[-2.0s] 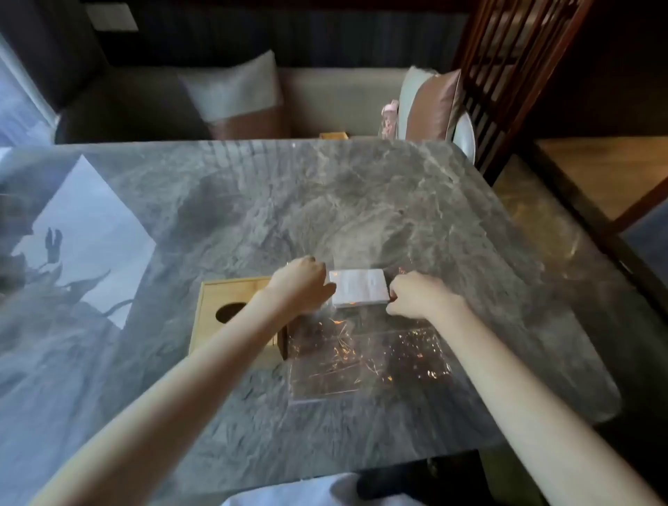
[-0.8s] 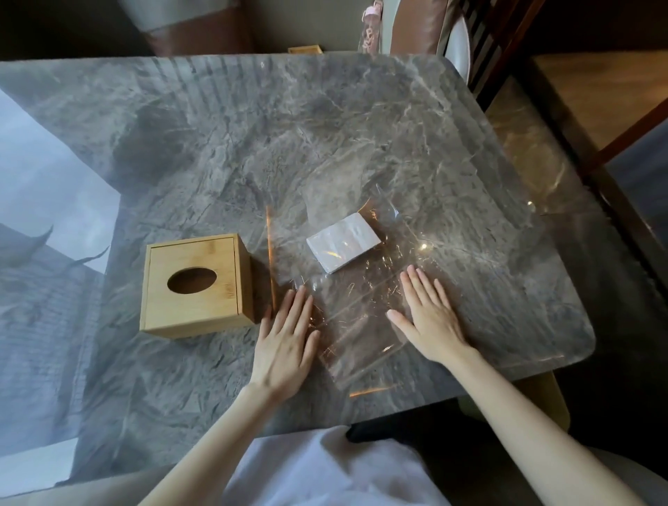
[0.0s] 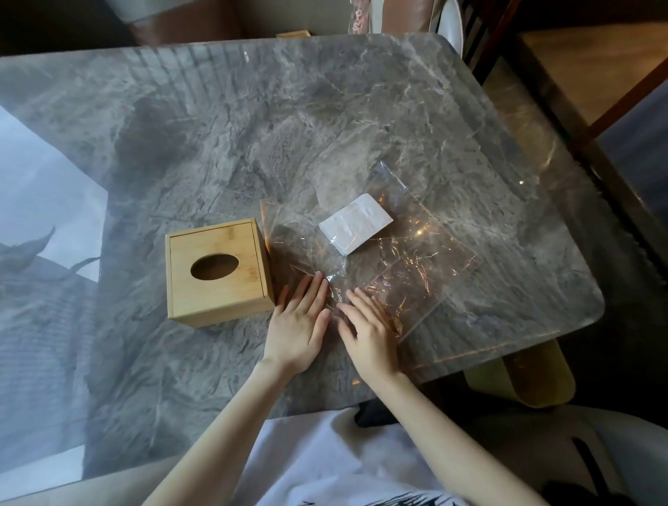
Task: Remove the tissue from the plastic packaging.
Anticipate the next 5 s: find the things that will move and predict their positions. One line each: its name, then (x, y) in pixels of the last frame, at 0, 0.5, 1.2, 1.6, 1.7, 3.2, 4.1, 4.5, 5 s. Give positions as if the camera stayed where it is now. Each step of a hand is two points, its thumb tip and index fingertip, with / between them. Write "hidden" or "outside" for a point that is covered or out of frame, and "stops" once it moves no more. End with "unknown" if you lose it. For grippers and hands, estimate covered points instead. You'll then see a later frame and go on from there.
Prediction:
clear plastic packaging: (371, 261) (367, 264) (387, 269) (389, 256) (388, 255) (429, 286) (413, 276) (387, 271) (373, 268)
left hand: (327, 306)/(324, 281) (331, 309)/(325, 278) (433, 329)/(417, 282) (440, 339)/(431, 291) (441, 339)/(432, 290) (428, 273)/(416, 243) (415, 286)/(400, 246) (381, 294)/(345, 272) (357, 269)/(335, 232)
right hand: (339, 315)/(339, 308) (390, 298)/(387, 297) (443, 344)/(445, 340) (443, 272)/(444, 268) (428, 255)/(439, 253) (512, 339)/(514, 337) (460, 267)/(459, 244) (407, 276)/(413, 234) (386, 267)/(411, 235)

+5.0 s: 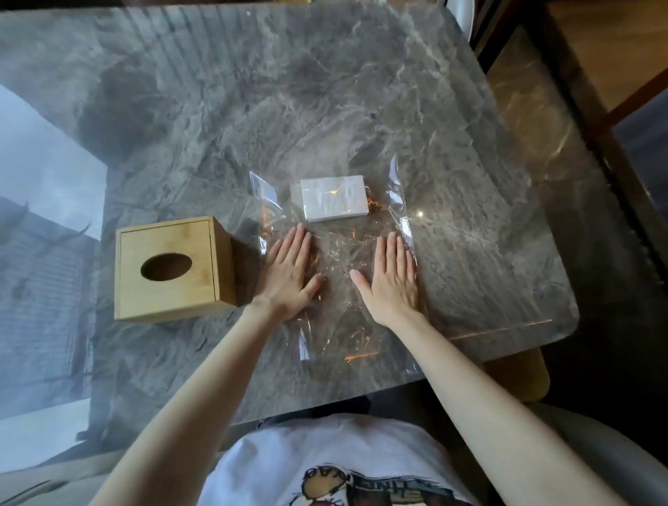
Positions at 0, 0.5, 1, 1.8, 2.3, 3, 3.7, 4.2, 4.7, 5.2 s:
white tissue stack: (334, 198) (334, 198) (329, 186) (330, 186) (329, 188) (333, 200) (356, 190) (360, 244) (350, 237) (351, 236)
clear plastic packaging: (339, 271) (335, 259) (338, 259) (335, 253) (335, 259) (336, 273) (357, 255) (356, 253) (353, 258) (349, 252)
left hand: (322, 271)/(305, 229) (309, 258)/(294, 226) (255, 183)/(248, 188) (250, 174)/(254, 180) (254, 201)/(264, 208) (263, 210)/(272, 215) (266, 201)/(273, 192) (263, 201)/(270, 195) (267, 198)/(265, 197) (280, 222)/(285, 228)
right hand: (355, 269)/(385, 236) (371, 248)/(388, 222) (386, 182)/(386, 181) (385, 161)/(386, 160) (388, 204)/(385, 201) (388, 198)/(383, 201) (430, 185)/(421, 178) (430, 188)/(423, 183) (408, 182)/(404, 181) (404, 214)/(400, 215)

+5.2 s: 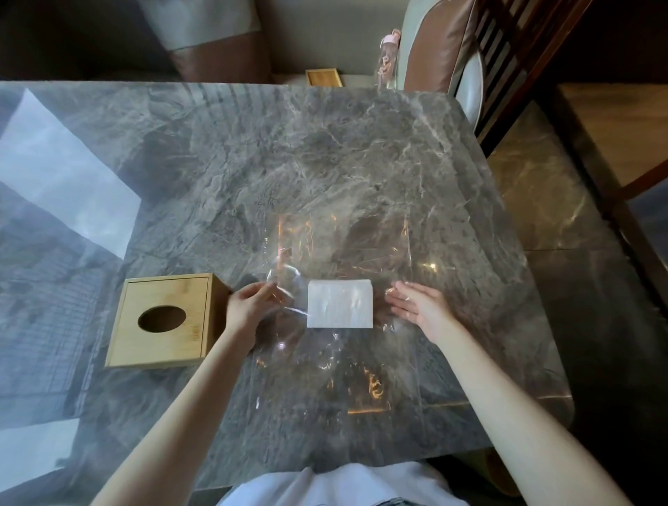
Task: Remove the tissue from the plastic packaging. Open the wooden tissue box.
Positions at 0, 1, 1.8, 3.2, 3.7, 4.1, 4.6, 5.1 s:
clear plastic packaging: (338, 318) (341, 308) (329, 294) (315, 299) stops
wooden tissue box with hinged lid: (165, 319) (165, 319) (165, 319) (164, 323) (152, 321) (153, 313) (157, 307) (159, 309)
left hand: (275, 282)/(279, 289) (275, 282)/(273, 278) (262, 313)/(269, 317) (141, 378)/(121, 283) (95, 344)/(127, 282) (101, 265)/(124, 287) (100, 235)/(127, 276) (71, 223)/(89, 236)
right hand: (395, 286)/(392, 286) (398, 270)/(396, 264) (394, 300)/(392, 298) (181, 368)/(194, 276) (149, 339)/(188, 275) (162, 269)/(179, 280) (155, 236)/(218, 263) (221, 229)/(213, 245)

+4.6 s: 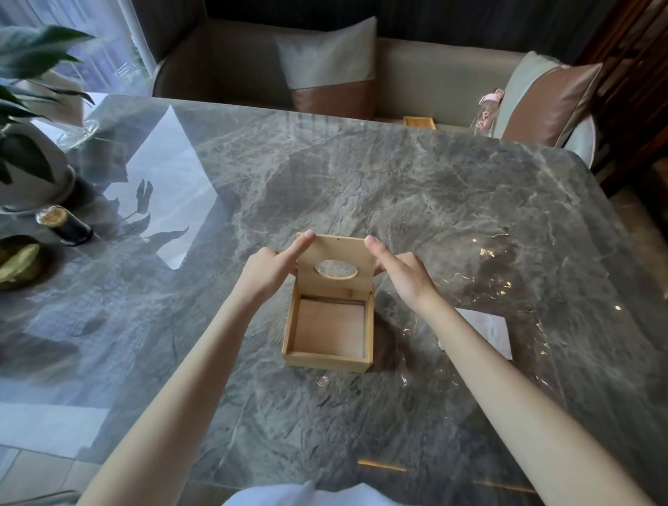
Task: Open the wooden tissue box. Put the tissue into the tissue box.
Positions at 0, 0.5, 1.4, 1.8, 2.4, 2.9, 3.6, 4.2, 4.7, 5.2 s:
white tissue stack: (485, 333) (485, 333) (485, 333) (477, 334) (473, 342) (498, 432) (456, 418) (396, 426) (396, 426) (380, 379)
clear plastic packaging: (485, 313) (485, 313) (485, 313) (469, 332) (465, 323) (469, 340) (474, 320) stops
left hand: (312, 231)/(308, 273) (325, 216)/(317, 230) (432, 398)/(409, 338) (438, 398)/(403, 338) (431, 399)/(403, 340) (440, 413)/(405, 346) (454, 449)/(442, 388) (388, 451)/(385, 392) (387, 444)/(391, 405) (363, 383)/(368, 364)
right hand: (368, 239)/(378, 276) (426, 242)/(414, 256) (499, 419)/(497, 393) (479, 357)/(519, 345) (468, 339)/(482, 344) (505, 431)/(502, 429) (465, 420)/(468, 395) (405, 441)/(418, 406) (399, 446)/(413, 394) (401, 385)/(399, 358)

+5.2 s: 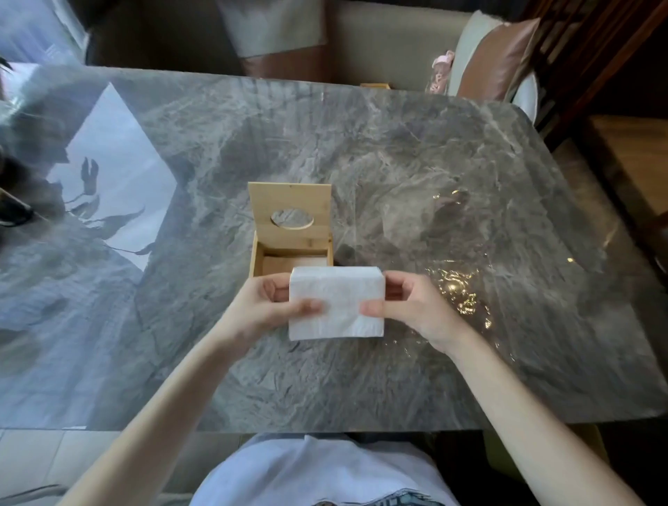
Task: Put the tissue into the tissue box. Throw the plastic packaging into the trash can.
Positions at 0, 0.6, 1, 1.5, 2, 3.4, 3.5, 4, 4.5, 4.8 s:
white tissue stack: (336, 303) (297, 259) (294, 272) (296, 278) (296, 275) (294, 269) stops
wooden tissue box with hinged lid: (291, 238) (291, 238) (291, 238) (291, 238) (291, 238) (293, 251) (293, 251) (291, 264) (295, 271) (295, 273)
left hand: (322, 311)/(327, 296) (274, 253)/(272, 258) (276, 263)/(270, 283) (276, 268)/(263, 283) (267, 283)/(259, 271) (265, 209)/(263, 184) (263, 209)/(262, 189) (259, 238)/(260, 235) (267, 295)/(264, 280) (270, 302)/(267, 289)
right hand: (358, 311)/(355, 288) (319, 249)/(321, 264) (310, 266)/(329, 274) (311, 275)/(326, 280) (319, 275)/(329, 258) (319, 201)/(320, 184) (319, 202)/(322, 189) (326, 238)/(326, 232) (323, 291)/(326, 275) (321, 301)/(324, 286)

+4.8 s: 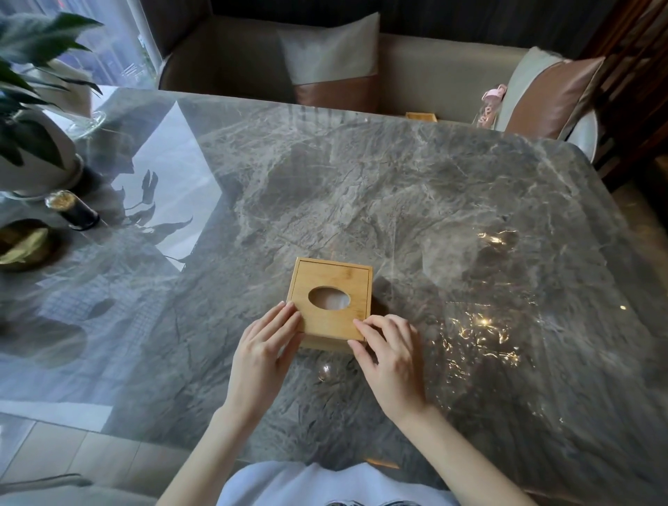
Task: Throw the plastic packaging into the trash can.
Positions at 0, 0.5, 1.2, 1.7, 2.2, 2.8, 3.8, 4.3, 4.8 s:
clear plastic packaging: (475, 318) (475, 318) (463, 308) (486, 296) (556, 283) (511, 327) (541, 334) outside outside
left hand: (304, 333)/(300, 318) (408, 270)/(402, 275) (427, 303)/(416, 282) (441, 283)/(435, 290) (487, 181)/(482, 252) (455, 285)/(452, 270) (497, 331)/(496, 337) (655, 376)/(666, 375) outside
right hand: (354, 337)/(358, 321) (474, 294)/(470, 291) (512, 316)/(505, 300) (521, 305)/(512, 287) (597, 268)/(588, 268) (571, 306)/(574, 281) (613, 329)/(583, 328) outside outside

